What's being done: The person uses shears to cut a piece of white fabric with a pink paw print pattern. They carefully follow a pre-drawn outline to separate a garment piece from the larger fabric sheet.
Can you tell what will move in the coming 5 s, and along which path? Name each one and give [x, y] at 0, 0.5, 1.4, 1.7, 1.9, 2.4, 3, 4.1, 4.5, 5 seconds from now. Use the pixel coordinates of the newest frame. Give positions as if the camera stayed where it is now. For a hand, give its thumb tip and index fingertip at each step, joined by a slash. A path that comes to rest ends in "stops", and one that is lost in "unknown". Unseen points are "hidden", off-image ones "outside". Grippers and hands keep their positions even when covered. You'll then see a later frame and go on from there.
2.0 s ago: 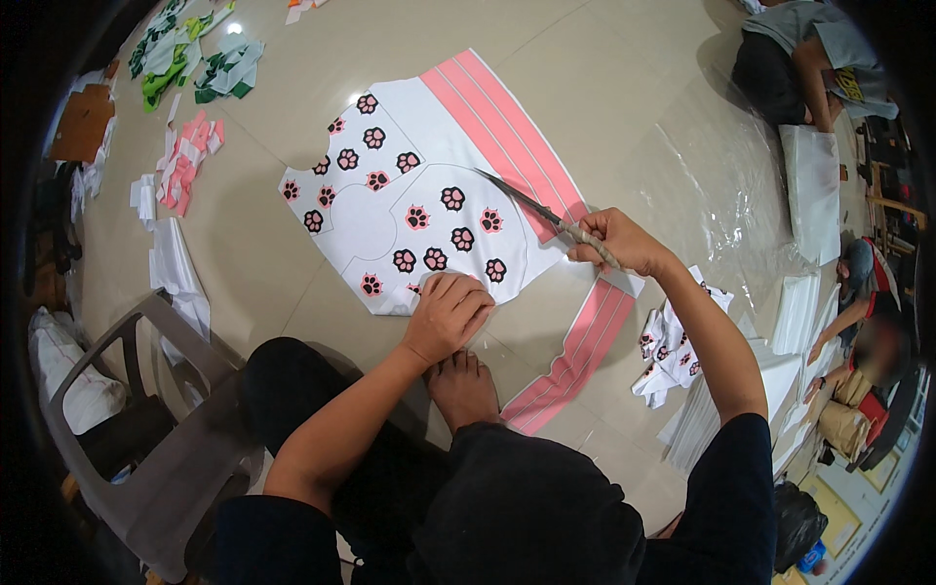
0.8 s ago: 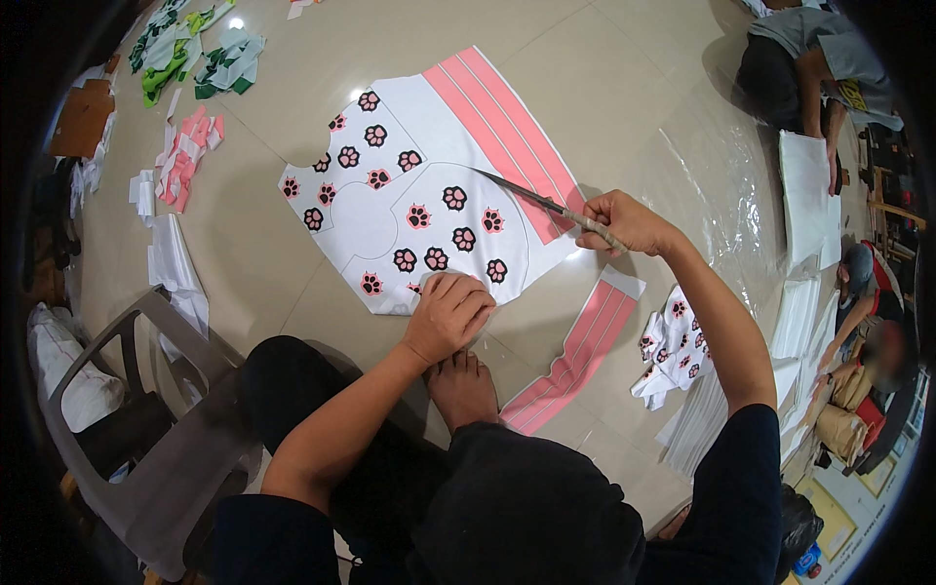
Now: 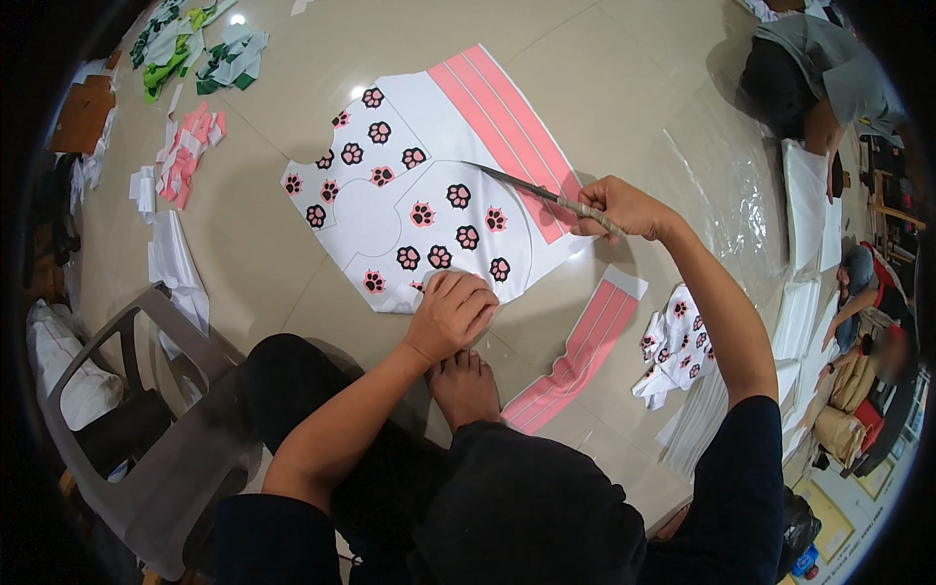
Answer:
large metal shears with wrapped handles: [551, 196] [554, 194] [543, 181] [543, 179] [538, 176] [526, 170] [530, 168] [523, 157] stops
right hand: [573, 232]/[592, 225] [576, 228]/[594, 222] [568, 213]/[587, 205] [569, 213]/[585, 203] [565, 209]/[581, 200] [559, 202]/[575, 192] [567, 196]/[583, 186] [558, 187]/[576, 171] stops

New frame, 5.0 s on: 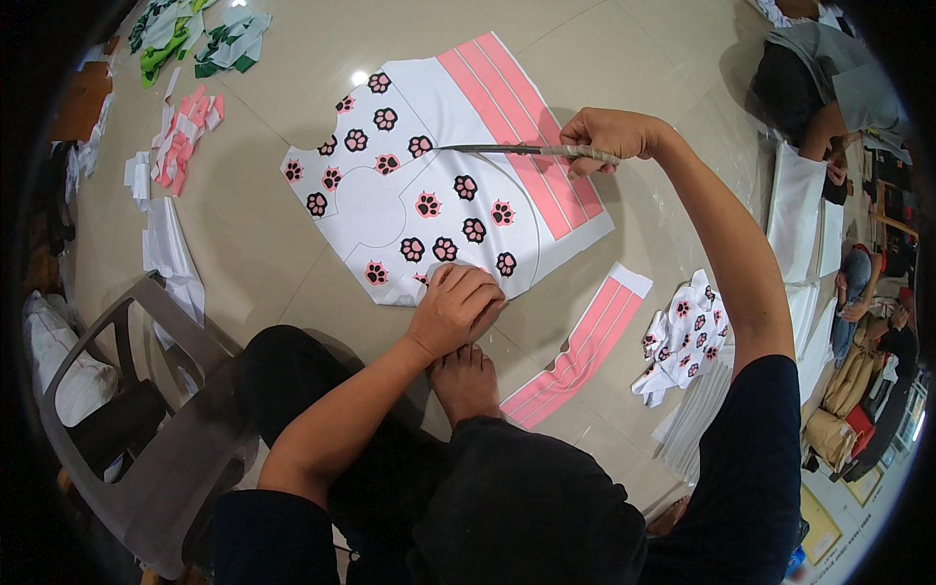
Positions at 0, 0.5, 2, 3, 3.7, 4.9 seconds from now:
large metal shears with wrapped handles: [532, 149] [532, 151] [482, 209] [484, 207] [486, 207] [474, 189]
left hand: [500, 303]/[497, 296] [501, 302]/[498, 295] [384, 189]/[328, 169] unknown
right hand: [575, 180]/[586, 166] [571, 183]/[583, 171] [480, 255]/[503, 256] [484, 252]/[506, 254] [491, 253]/[509, 253] [476, 233]/[496, 235]

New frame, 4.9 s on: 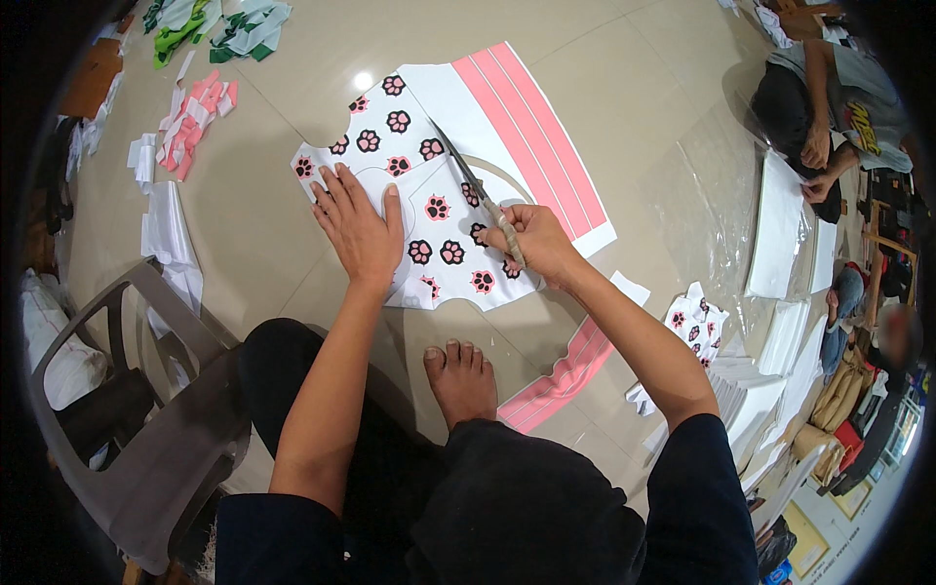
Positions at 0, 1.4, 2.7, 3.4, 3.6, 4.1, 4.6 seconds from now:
large metal shears with wrapped handles: [481, 195] [472, 177] [459, 155] [452, 145] [453, 145] [445, 132] [444, 134]
right hand: [481, 238]/[500, 240] [468, 216]/[488, 218] [458, 196]/[478, 200] [453, 189]/[471, 188] [452, 187]/[471, 188] [442, 175]/[464, 178] [443, 176]/[463, 178]

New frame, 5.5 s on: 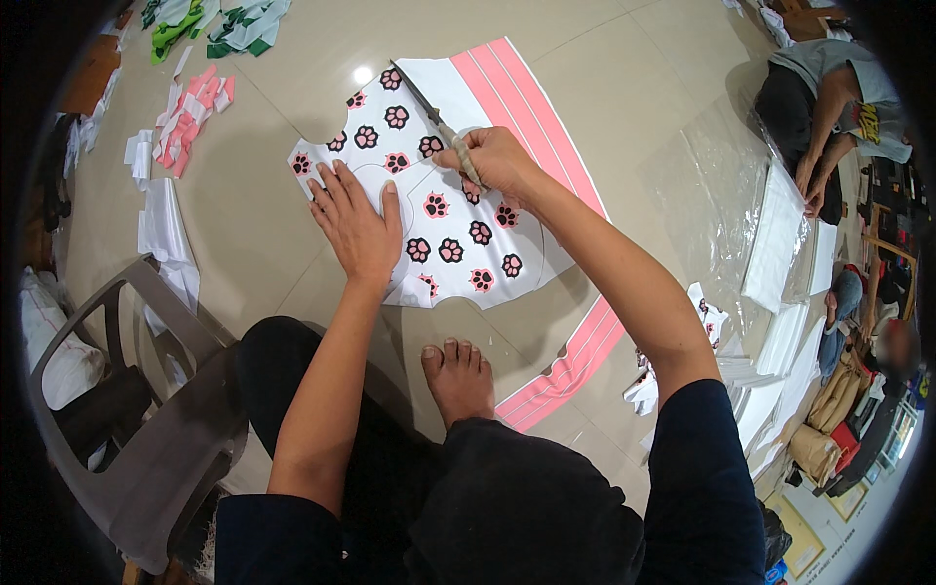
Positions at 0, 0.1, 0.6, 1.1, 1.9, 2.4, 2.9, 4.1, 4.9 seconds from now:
large metal shears with wrapped handles: [439, 121] [441, 120] [511, 91] [554, 74] [533, 200] [533, 185] [507, 180] [606, 65] [549, 110]
white paw print fabric: [417, 193] [419, 192] [377, 186] [377, 179] [367, 204] [367, 204] [361, 192] [393, 193] [435, 156]
pink striped fabric piece with white margin: [526, 121] [526, 121] [510, 117] [546, 100] [606, 99] stops
left hand: [390, 186]/[336, 162] [391, 185]/[336, 162] [340, 177]/[286, 174] [428, 209]/[389, 160] unknown
right hand: [432, 161]/[454, 164] [434, 160]/[455, 162] [514, 144]/[534, 130] [573, 122]/[586, 101] [526, 244]/[554, 233] [528, 244]/[555, 224] [505, 236]/[530, 212] [584, 105]/[615, 97] [525, 158]/[560, 147]

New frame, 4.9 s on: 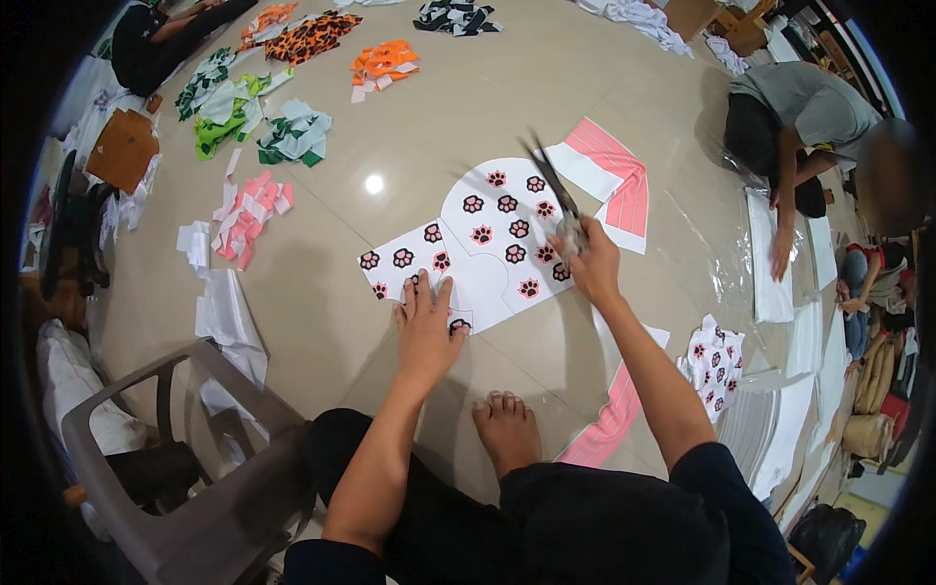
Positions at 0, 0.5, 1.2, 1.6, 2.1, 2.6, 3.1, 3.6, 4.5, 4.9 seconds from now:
large metal shears with wrapped handles: [563, 200] [556, 391] [536, 366] [538, 365] [538, 364] [538, 364] [539, 362] [532, 352] stops
left hand: [463, 330]/[447, 282] [463, 316]/[439, 266] [462, 318]/[434, 261] stops
right hand: [552, 244]/[577, 229] [552, 423]/[565, 426] [538, 402]/[552, 406] [541, 399]/[553, 403] [540, 400]/[555, 402] [540, 401]/[555, 403] [541, 402]/[556, 402] [535, 394]/[548, 394] stops

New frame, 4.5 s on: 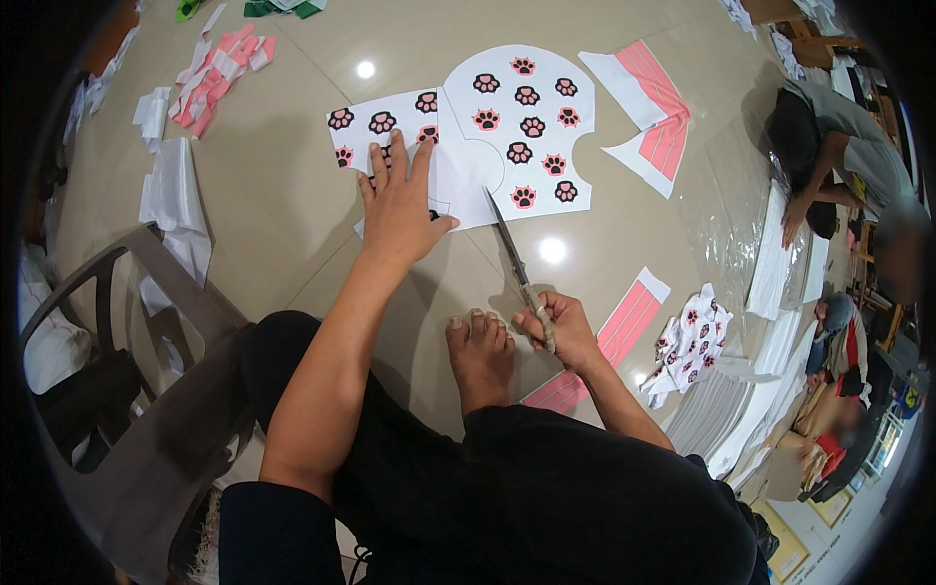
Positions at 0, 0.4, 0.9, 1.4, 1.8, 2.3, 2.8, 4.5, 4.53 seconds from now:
large metal shears with wrapped handles: [519, 269] [517, 272] [516, 273] [511, 260] [510, 257] [505, 243] [502, 231] [498, 216] [498, 215]
right hand: [514, 317]/[528, 319] [511, 317]/[525, 321] [511, 318]/[525, 324] [504, 305]/[519, 311] [503, 303]/[520, 308] [498, 288]/[514, 295] [494, 278]/[512, 281] [487, 263]/[507, 267] [486, 260]/[507, 265]

